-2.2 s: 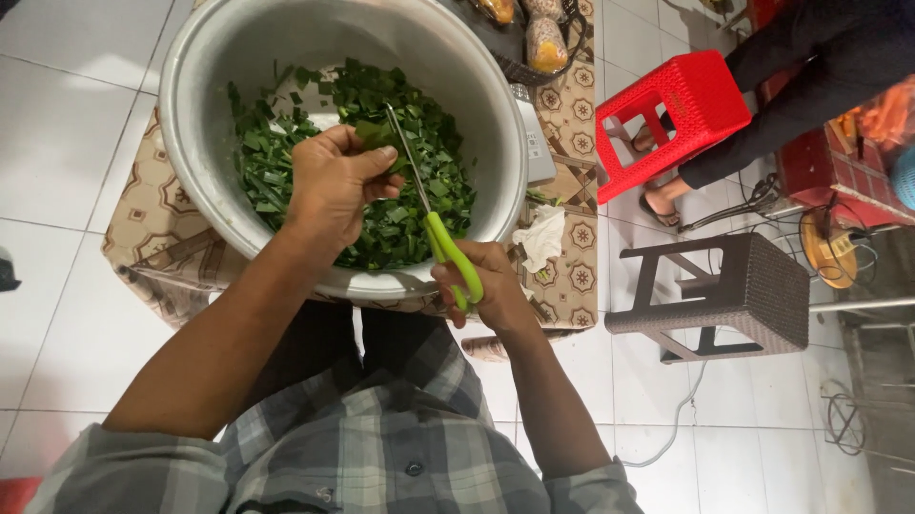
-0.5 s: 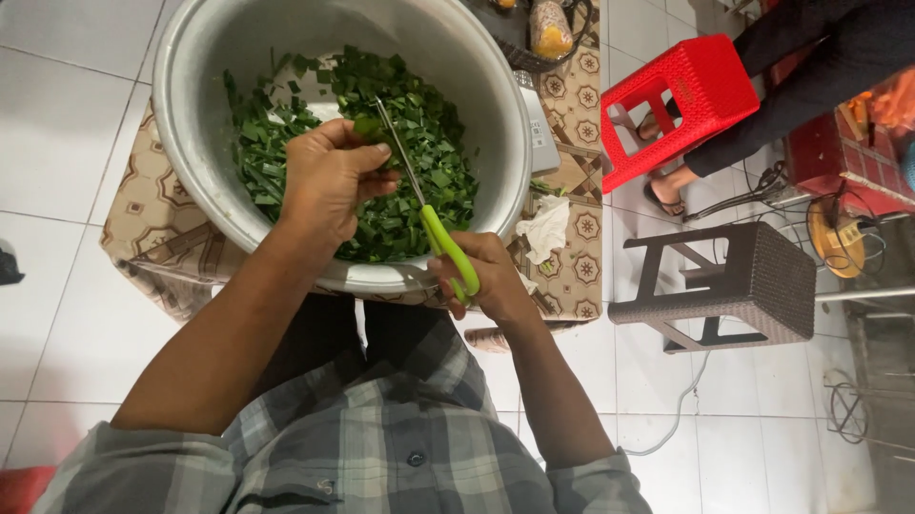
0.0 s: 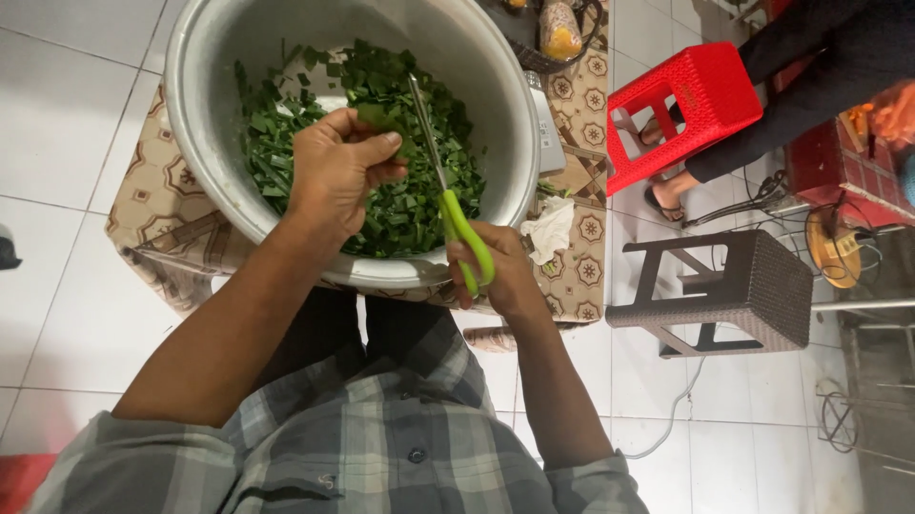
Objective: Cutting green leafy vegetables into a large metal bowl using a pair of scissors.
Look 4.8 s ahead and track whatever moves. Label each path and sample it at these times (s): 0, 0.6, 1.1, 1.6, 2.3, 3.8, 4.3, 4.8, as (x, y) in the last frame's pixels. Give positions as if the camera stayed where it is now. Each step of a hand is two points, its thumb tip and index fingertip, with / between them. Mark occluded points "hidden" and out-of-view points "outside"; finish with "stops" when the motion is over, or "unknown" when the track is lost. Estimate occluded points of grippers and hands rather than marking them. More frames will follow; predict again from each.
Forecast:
green-handled scissors: (448, 198) (437, 209) (436, 206) (442, 208) (429, 206) (489, 215) (466, 205) (472, 217)
bunch of green leaves: (383, 123) (373, 131) (387, 146) (375, 126) (384, 151) hidden hidden hidden
left hand: (397, 138)/(387, 127) (404, 139)/(382, 132) (402, 155)/(392, 144) (386, 138)/(374, 127) (399, 148)/(380, 141) (414, 132)/(409, 129) (431, 150)/(430, 137) (406, 138)/(416, 125)
right hand: (446, 244)/(448, 260) (436, 247)/(443, 270) (433, 248)/(437, 269) (443, 248)/(442, 270) (431, 244)/(442, 268) (492, 255)/(486, 273) (455, 242)/(461, 263) (479, 264)/(469, 276)

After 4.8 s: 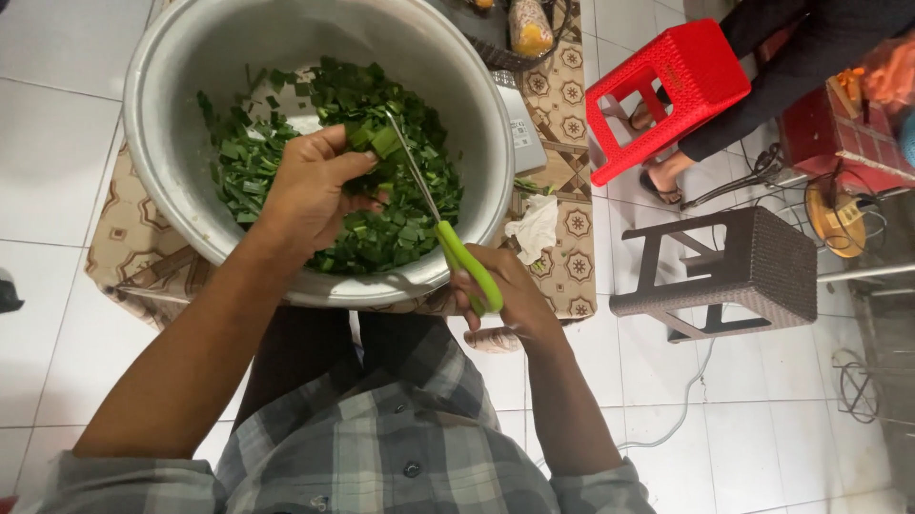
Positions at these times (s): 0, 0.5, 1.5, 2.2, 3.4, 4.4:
green-handled scissors: (443, 230) (427, 222) (426, 224) (421, 223) (423, 219) (412, 213)
bunch of green leaves: (375, 144) (377, 158) (372, 167) (355, 159) (356, 160) (356, 151)
left hand: (374, 155)/(383, 142) (385, 155)/(395, 154) (378, 171)/(390, 166) (375, 160)/(365, 153) (373, 150)/(363, 143) (373, 147)/(358, 141)
right hand: (453, 277)/(447, 289) (421, 264)/(434, 283) (428, 272)/(436, 289) (423, 263)/(423, 280) (421, 266)/(434, 285) (413, 258)/(427, 271)

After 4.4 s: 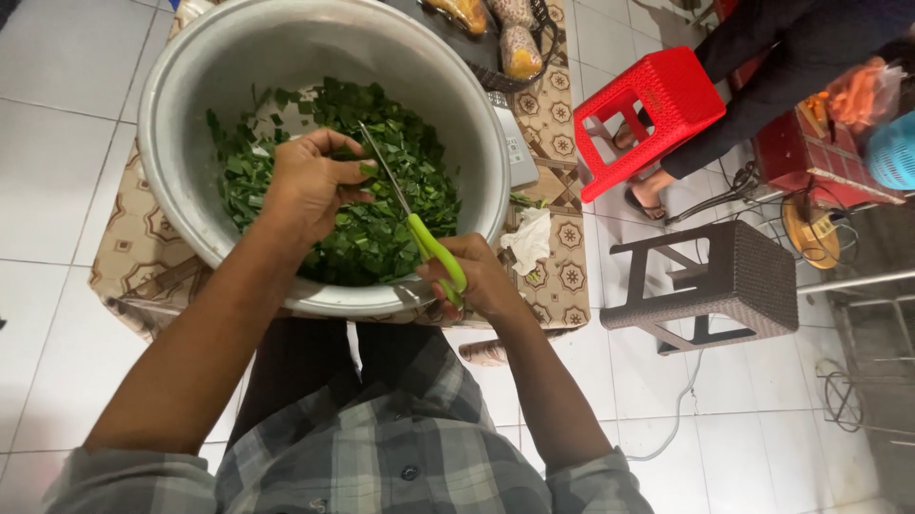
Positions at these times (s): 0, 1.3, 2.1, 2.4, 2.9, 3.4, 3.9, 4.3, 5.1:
green-handled scissors: (413, 221) (419, 217) (416, 215) (414, 216) (439, 211) (418, 209) (459, 198) (467, 200) (473, 212)
bunch of green leaves: hidden hidden hidden hidden hidden hidden hidden (348, 136) (371, 145)
left hand: (374, 160)/(360, 154) (381, 162)/(372, 145) (362, 171)/(356, 158) (354, 163)/(350, 153) (368, 158)/(368, 139) (378, 169)/(372, 156) (377, 262)/(381, 211) (359, 154)/(346, 117) (381, 165)/(386, 149)
right hand: (415, 265)/(428, 277) (415, 248)/(425, 277) (411, 240)/(426, 278) (411, 247)/(428, 273) (444, 230)/(437, 269) (418, 240)/(435, 269) (455, 233)/(452, 253) (461, 234)/(463, 259) (470, 247)/(469, 275)

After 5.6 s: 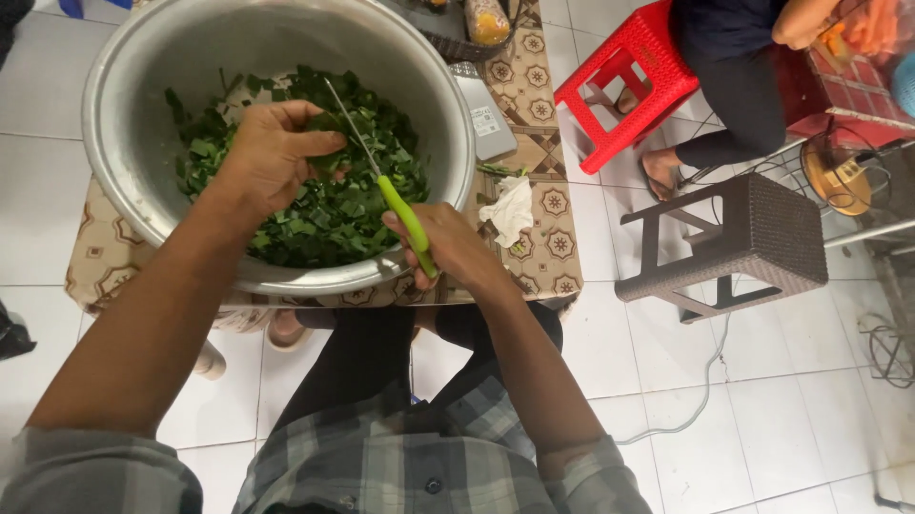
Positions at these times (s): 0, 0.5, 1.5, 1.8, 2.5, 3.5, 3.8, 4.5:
green-handled scissors: (385, 184) (385, 181) (386, 181) (368, 178) (366, 175) (368, 175) (365, 180) (417, 145)
left hand: (352, 138)/(338, 126) (334, 126)/(318, 119) (314, 114)/(311, 104) (324, 123)/(321, 115) (331, 136)/(323, 126) (324, 124)/(311, 115) (320, 131)/(302, 121) (368, 222)/(379, 184)
right hand: (380, 218)/(399, 247) (383, 217)/(398, 244) (384, 207)/(399, 241) (366, 209)/(388, 237) (363, 211)/(388, 237) (369, 206)/(376, 233) (370, 216)/(388, 242) (412, 185)/(413, 205)

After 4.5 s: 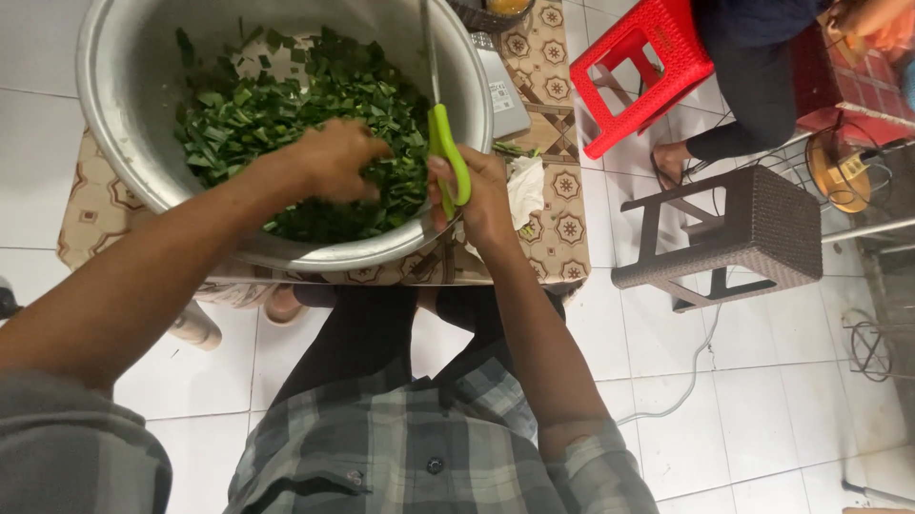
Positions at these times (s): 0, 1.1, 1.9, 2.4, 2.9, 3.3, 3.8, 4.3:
green-handled scissors: (439, 114) (434, 132) (434, 131) (438, 128) (419, 167) (409, 179) (415, 186) (420, 191)
green leaf piece: hidden hidden hidden (393, 149) (351, 73) (346, 100) (343, 103) (347, 95)
left hand: (377, 195)/(389, 156) (323, 180)/(342, 166) (372, 171)/(379, 166) (392, 158)/(397, 158) (364, 91)/(370, 91) (360, 114)/(357, 119) (351, 117)/(349, 116) (350, 103)/(353, 112)
right hand: (431, 158)/(431, 179) (423, 178)/(424, 195) (423, 178)/(423, 192) (429, 176)/(429, 194) (416, 210)/(429, 230) (421, 222)/(449, 242) (423, 230)/(442, 251) (422, 232)/(427, 249)

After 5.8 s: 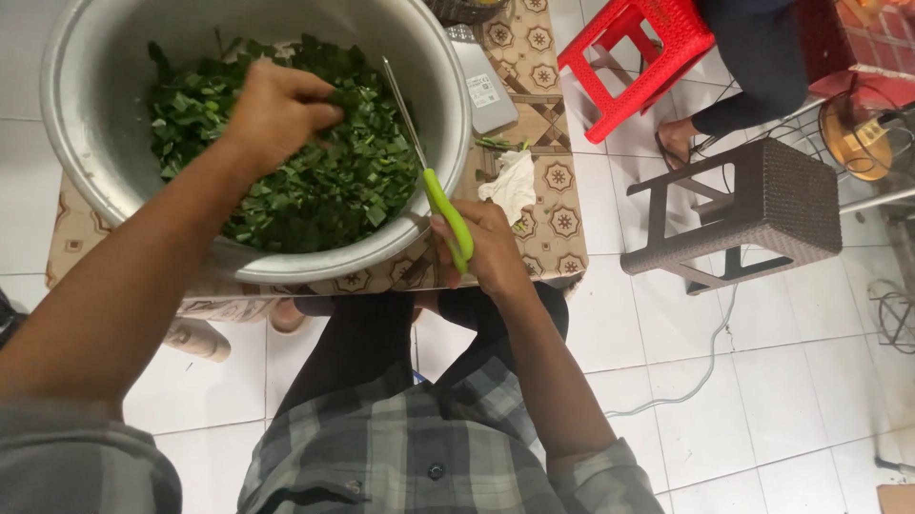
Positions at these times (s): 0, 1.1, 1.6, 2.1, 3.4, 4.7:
green-handled scissors: (430, 177) (384, 189) (384, 179) (379, 173) (395, 155) (478, 167)
large metal bowl: (256, 103) (256, 103) (256, 103) (256, 103) (256, 103) (302, 155)
bunch of green leaves: (339, 103) (328, 125) (333, 115) (335, 125) hidden hidden
left hand: (341, 112)/(339, 100) (331, 122)/(309, 107) (332, 103)/(323, 92) (334, 114)/(318, 104) (317, 151)/(309, 154) (413, 231)/(423, 224)
right hand: (427, 217)/(437, 245) (387, 239)/(403, 257) (383, 218)/(394, 243) (376, 216)/(391, 241) (393, 208)/(399, 215) (464, 217)/(446, 223)

